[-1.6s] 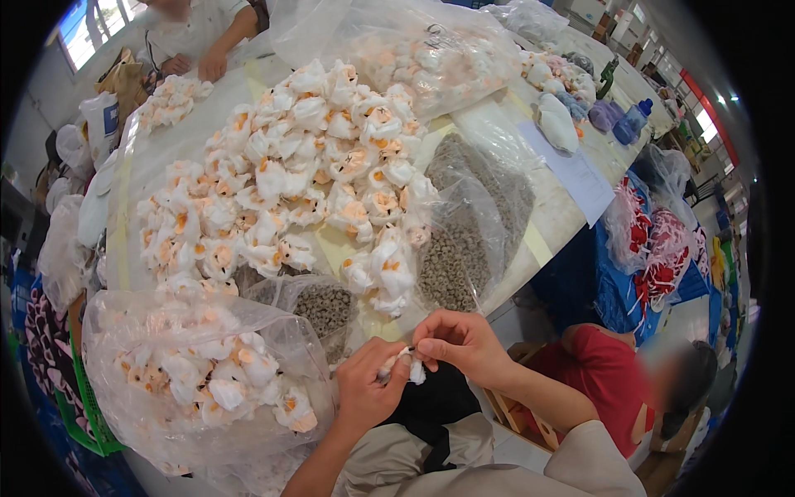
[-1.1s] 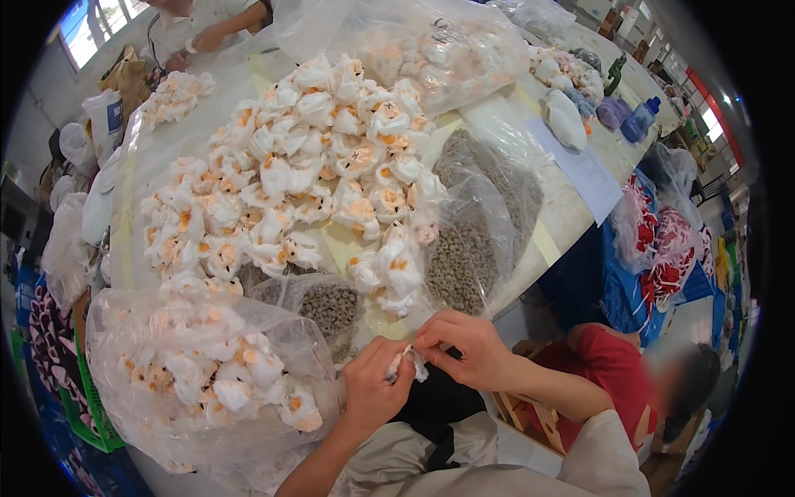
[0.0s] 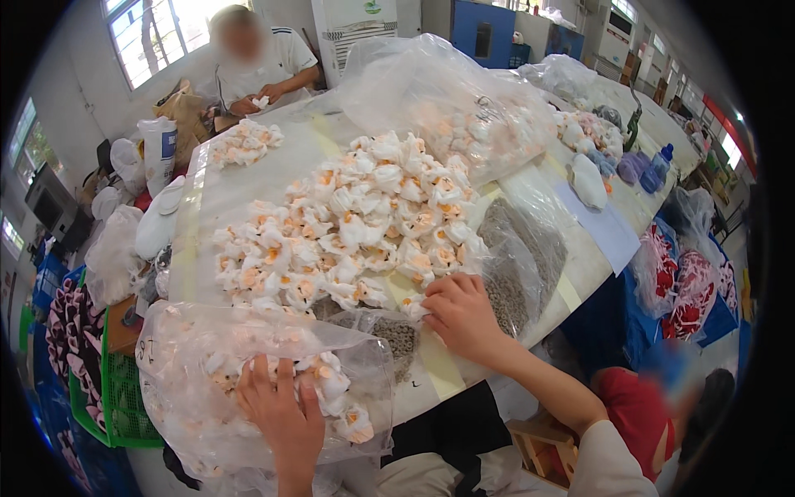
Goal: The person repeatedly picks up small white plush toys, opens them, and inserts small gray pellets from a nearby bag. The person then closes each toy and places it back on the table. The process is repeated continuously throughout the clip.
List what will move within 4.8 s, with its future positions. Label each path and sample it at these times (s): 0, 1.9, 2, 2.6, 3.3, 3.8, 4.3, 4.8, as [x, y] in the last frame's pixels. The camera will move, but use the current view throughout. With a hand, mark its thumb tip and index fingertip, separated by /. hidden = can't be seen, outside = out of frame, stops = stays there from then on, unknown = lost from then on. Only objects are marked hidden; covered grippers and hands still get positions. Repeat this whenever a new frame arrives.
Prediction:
small white and orange plush toy: [416, 306] [459, 411] [459, 412] [450, 400] [441, 391] [441, 391] [443, 389] [448, 388]
left hand: [306, 385]/[286, 359] [476, 407]/[468, 399] [475, 406]/[468, 398] [455, 388]/[453, 385] [446, 381]/[442, 378] [445, 378]/[442, 376] [448, 376]/[445, 374] [454, 380]/[452, 372]
right hand: [431, 320]/[430, 307] [477, 401]/[483, 397] [477, 401]/[483, 397] [486, 366]/[491, 363] [478, 328]/[480, 321] [485, 315]/[487, 308] [487, 320]/[488, 315] [466, 366]/[459, 365]

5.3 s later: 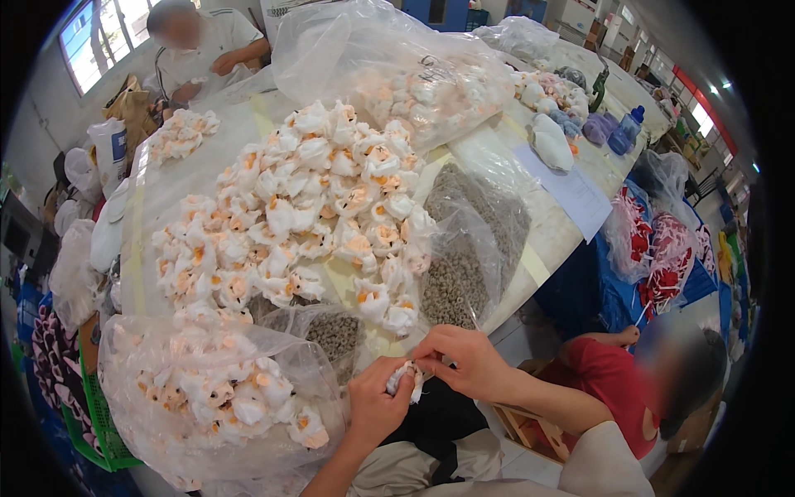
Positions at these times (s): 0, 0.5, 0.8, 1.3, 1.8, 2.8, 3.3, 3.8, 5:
right hand: [421, 365]/[420, 358] [423, 369]/[420, 363] [415, 373]/[415, 368] [417, 381]/[416, 369] [414, 384]/[415, 374] [421, 377]/[425, 370] [459, 298]/[466, 290] [455, 297]/[454, 293] [418, 369]/[420, 363]

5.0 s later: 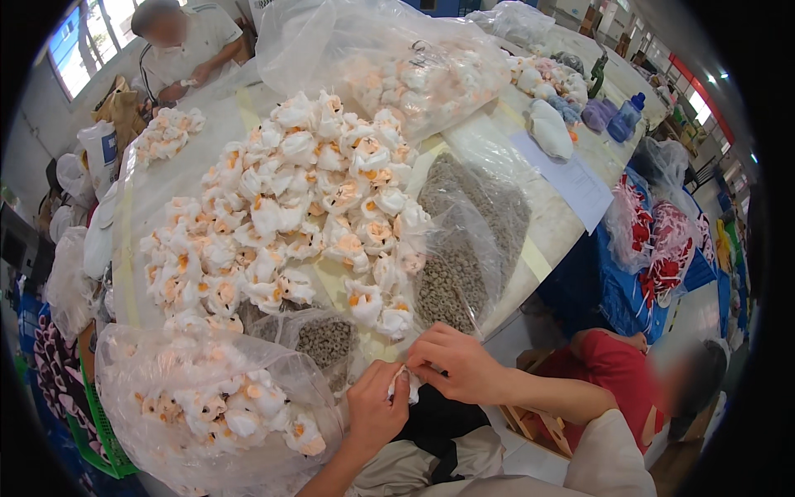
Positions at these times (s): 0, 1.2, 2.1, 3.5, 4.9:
small white and orange plush toy: [347, 247] [360, 255] [393, 392] [409, 422] [478, 458]
left hand: [406, 373]/[404, 367] [264, 407]/[237, 372] [398, 409]/[380, 378] [424, 412]/[419, 400] [496, 450]/[490, 444]
right hand: [415, 372]/[417, 366] [354, 271]/[358, 250] [404, 394]/[407, 384] [421, 402]/[428, 394] [510, 454]/[514, 441]

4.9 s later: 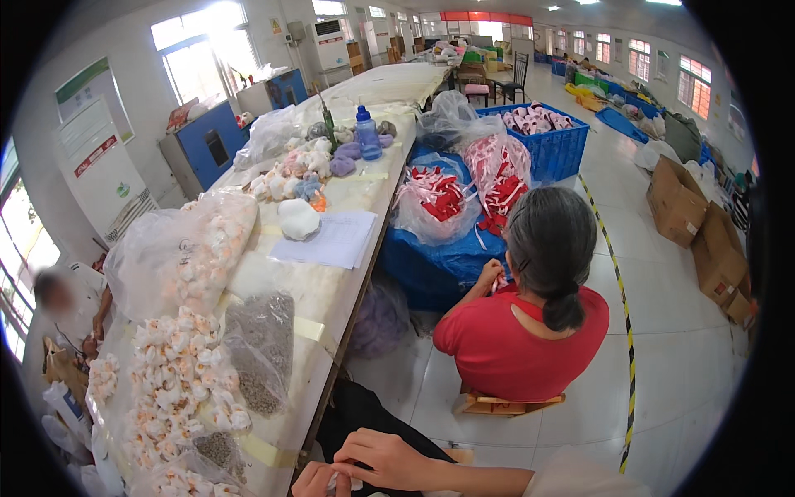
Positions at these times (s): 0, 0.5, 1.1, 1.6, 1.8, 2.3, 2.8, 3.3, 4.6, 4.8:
small white and orange plush toy: [335, 481] [342, 462] [301, 461] [276, 458] [271, 452] [275, 460] [272, 451] stops
left hand: [345, 470]/[343, 468] [345, 452]/[343, 450] [284, 450]/[283, 452] [273, 448]/[275, 449] [272, 445]/[269, 443] [279, 454]/[276, 450] [274, 446]/[272, 441] stops
right hand: [340, 469]/[339, 458] [340, 444]/[344, 438] [278, 444]/[285, 442] [278, 390]/[276, 386] [275, 391]/[272, 384] [278, 391]/[271, 386] [274, 425]/[268, 420] [269, 437]/[272, 437] [279, 443]/[270, 437] [277, 436]/[269, 431]

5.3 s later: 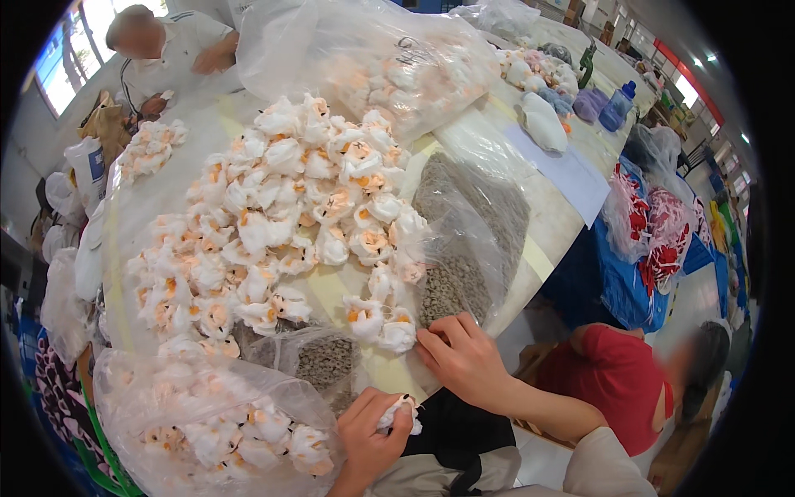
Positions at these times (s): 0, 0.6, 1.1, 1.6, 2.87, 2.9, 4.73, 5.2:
small white and orange plush toy: [401, 415] [403, 407] [404, 404] [404, 403] [409, 407] [409, 407] [414, 413] [423, 409]
left hand: [404, 405]/[405, 398] [410, 398]/[408, 392] [411, 396]/[408, 390] [408, 395]/[407, 388] [414, 401]/[412, 394] [414, 401]/[412, 394] [432, 404]/[420, 386] [432, 400]/[431, 397]
right hand: [428, 351]/[423, 336] [439, 353]/[429, 339] [435, 347]/[428, 341] [445, 317]/[443, 309] [424, 398]/[422, 391] [424, 398]/[422, 391] [427, 406]/[428, 396] [438, 396]/[441, 391]

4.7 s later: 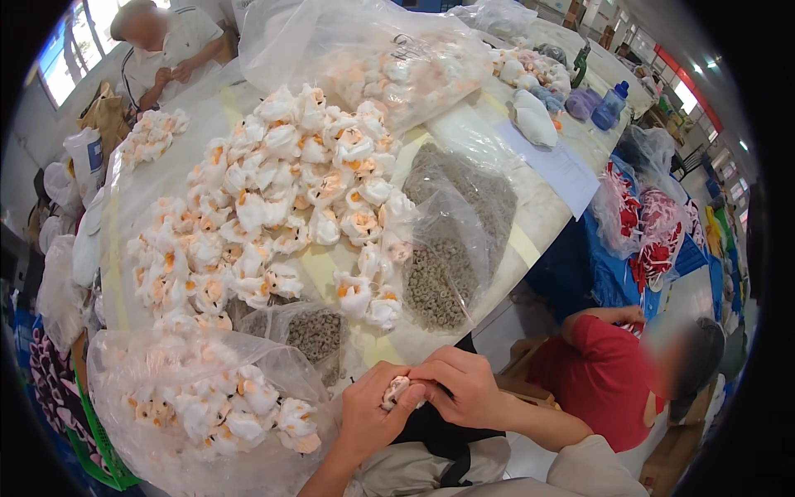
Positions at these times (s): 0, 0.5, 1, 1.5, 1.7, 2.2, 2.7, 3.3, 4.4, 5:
small white and orange plush toy: [401, 391] [410, 388] [401, 383] [398, 380] [397, 380] [398, 380] [397, 380] [398, 381] [402, 376] [367, 428]
left hand: [418, 381]/[407, 364] [419, 379]/[418, 376] [404, 371]/[398, 378] [398, 369]/[393, 379] [399, 368]/[396, 374] [399, 369]/[398, 373] [397, 370]/[398, 373] [399, 372]/[401, 370] [402, 366]/[404, 361] [349, 421]/[346, 407]
right hand: [414, 385]/[414, 373] [425, 376]/[428, 370] [462, 329]/[468, 323] [459, 319]/[461, 314] [454, 318]/[455, 311] [456, 300]/[457, 293] [440, 311]/[441, 304] [421, 359]/[415, 353] [414, 369]/[410, 364] [398, 370]/[396, 342]

